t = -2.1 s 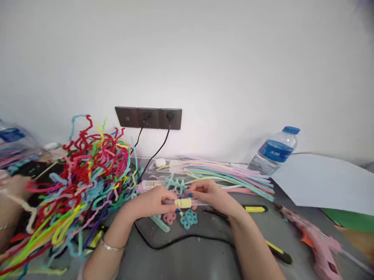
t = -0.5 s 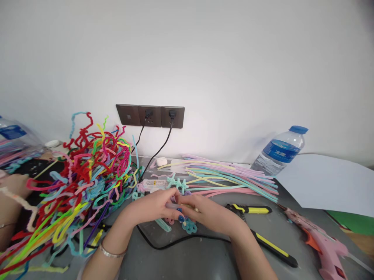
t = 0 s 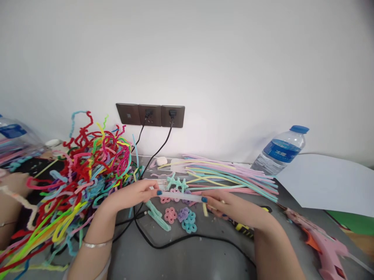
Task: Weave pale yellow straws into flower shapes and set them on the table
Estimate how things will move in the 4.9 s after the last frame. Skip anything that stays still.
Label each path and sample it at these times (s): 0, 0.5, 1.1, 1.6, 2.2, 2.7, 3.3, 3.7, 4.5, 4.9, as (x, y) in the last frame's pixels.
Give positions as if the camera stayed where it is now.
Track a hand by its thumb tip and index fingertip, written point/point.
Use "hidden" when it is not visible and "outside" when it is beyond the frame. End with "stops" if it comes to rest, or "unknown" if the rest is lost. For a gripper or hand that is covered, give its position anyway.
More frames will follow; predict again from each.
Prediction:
pale yellow pipe cleaner: (205, 208) (193, 188) (188, 190) (190, 190) (186, 175) (187, 178) (183, 178) (176, 175) (179, 177) (179, 178)
translucent glue stick: (181, 197) (174, 169) stops
left hand: (159, 193)/(155, 197) (168, 177)/(171, 176) (189, 194)/(186, 192) (191, 198)/(188, 194) (184, 179)/(179, 180) (186, 181)/(185, 179) (186, 183)/(174, 186) (181, 178)/(170, 183) (186, 179)/(174, 183) (184, 180)/(172, 185)
right hand: (203, 198)/(208, 211) (194, 181)/(199, 193) (186, 182)/(191, 194) (189, 180)/(186, 189) (190, 178)/(191, 174) (200, 175)/(194, 174) (190, 179)/(192, 179) (186, 184)/(180, 181) (191, 177)/(187, 185) (191, 176)/(192, 181)

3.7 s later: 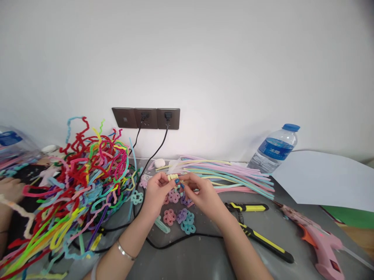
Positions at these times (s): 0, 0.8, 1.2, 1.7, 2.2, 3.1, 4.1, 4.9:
pale yellow pipe cleaner: (174, 177) (176, 179) (176, 180) (176, 178) (178, 181) (176, 182) (176, 183) (178, 187)
left hand: (178, 180)/(168, 185) (183, 181)/(171, 185) (181, 182)/(169, 187) (180, 181)/(169, 186) (182, 185)/(173, 188) (181, 185)/(182, 177) (181, 185)/(183, 179) (181, 189)/(181, 173)
right hand: (184, 185)/(177, 182) (188, 179)/(185, 186) (188, 177)/(189, 183) (187, 179)/(184, 181) (186, 181)/(184, 186) (188, 181)/(187, 185) (185, 182)/(188, 184) (186, 184)/(190, 185)

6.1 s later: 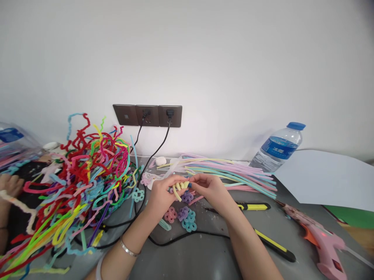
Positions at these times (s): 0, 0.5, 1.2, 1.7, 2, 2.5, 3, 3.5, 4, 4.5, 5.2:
pale yellow pipe cleaner: (181, 187) (180, 190) (183, 178) (183, 180) (183, 180) (183, 183) (182, 181) (182, 178) (187, 175) (188, 175) (185, 180)
left hand: (184, 189)/(189, 181) (185, 189)/(190, 180) (178, 179)/(182, 177) (178, 181)/(180, 181) (180, 182)/(181, 181) (180, 184)/(181, 185) (179, 182)/(181, 182) (181, 179)/(182, 181) (181, 182)/(183, 184) (182, 186)/(188, 185) (177, 182)/(180, 184)
right hand: (189, 184)/(189, 185) (184, 186)/(192, 189) (188, 178)/(193, 181) (187, 178)/(188, 181) (186, 177)/(187, 181) (185, 180)/(186, 183) (184, 178)/(186, 181) (182, 178)/(179, 179) (188, 174)/(187, 174) (189, 173)/(186, 170) (185, 177)/(179, 177)

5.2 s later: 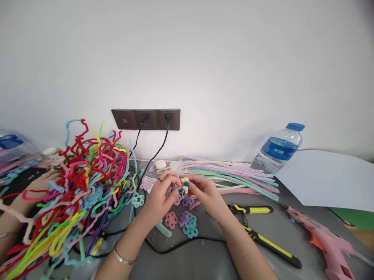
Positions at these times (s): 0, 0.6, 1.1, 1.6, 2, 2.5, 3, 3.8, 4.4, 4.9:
left hand: (177, 187)/(180, 189) (173, 184)/(177, 185) (172, 183)/(181, 183) (174, 183)/(180, 184) (175, 184)/(171, 181) (173, 183)/(169, 180) (174, 185)/(168, 187) (175, 184)/(178, 187) (175, 189)/(177, 188) (176, 183)/(171, 184)
right hand: (185, 181)/(178, 182) (184, 180)/(178, 184) (184, 179)/(179, 182) (182, 182)/(175, 180) (180, 185)/(176, 183) (190, 177)/(189, 178) (186, 182)/(186, 182) (188, 181)/(186, 184) (187, 182)/(185, 186) (188, 185)/(185, 189)

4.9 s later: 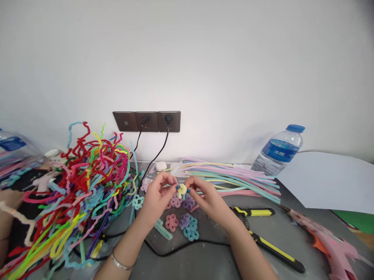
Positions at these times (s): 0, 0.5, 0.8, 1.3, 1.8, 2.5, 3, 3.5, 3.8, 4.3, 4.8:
pale yellow pipe cleaner: (182, 190) (184, 186) (182, 190) (180, 193) (176, 186) (170, 182) (180, 180) (179, 178) (174, 175) (186, 184) (187, 184)
left hand: (177, 185)/(172, 186) (178, 186)/(177, 184) (181, 187)/(183, 183) (185, 195)/(183, 204) (180, 189)/(180, 184) (176, 183)/(171, 181) (181, 184)/(179, 183) (180, 182)/(176, 184) (177, 180)/(171, 183) (188, 188)/(183, 188) (187, 187)/(185, 186)
right hand: (189, 187)/(185, 191) (191, 182)/(189, 184) (189, 186)/(187, 189) (187, 190)/(186, 194) (185, 188)/(186, 192) (180, 191)/(181, 195) (188, 185)/(187, 187) (184, 185)/(182, 188) (184, 185)/(179, 189) (187, 186)/(183, 182) (188, 185)/(184, 181)

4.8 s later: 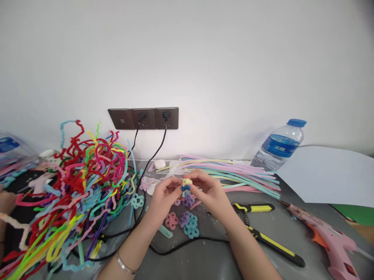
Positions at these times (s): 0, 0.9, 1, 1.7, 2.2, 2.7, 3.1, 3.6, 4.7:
pale yellow pipe cleaner: (186, 183) (185, 188) (186, 188) (189, 206) (187, 191) (187, 187) (188, 188) (188, 187) (182, 185)
left hand: (186, 185)/(184, 185) (180, 190)/(186, 190) (180, 191)/(187, 190) (184, 205)/(188, 210) (181, 192)/(185, 193) (184, 188)/(185, 188) (183, 190)/(185, 190) (182, 188)/(185, 188) (180, 181)/(178, 188)
right hand: (187, 183)/(183, 180) (191, 190)/(190, 189) (191, 190)/(190, 190) (191, 198)/(187, 200) (192, 179)/(189, 181) (189, 186)/(189, 189) (188, 183)/(190, 188) (189, 183)/(191, 186) (183, 182)/(185, 185)

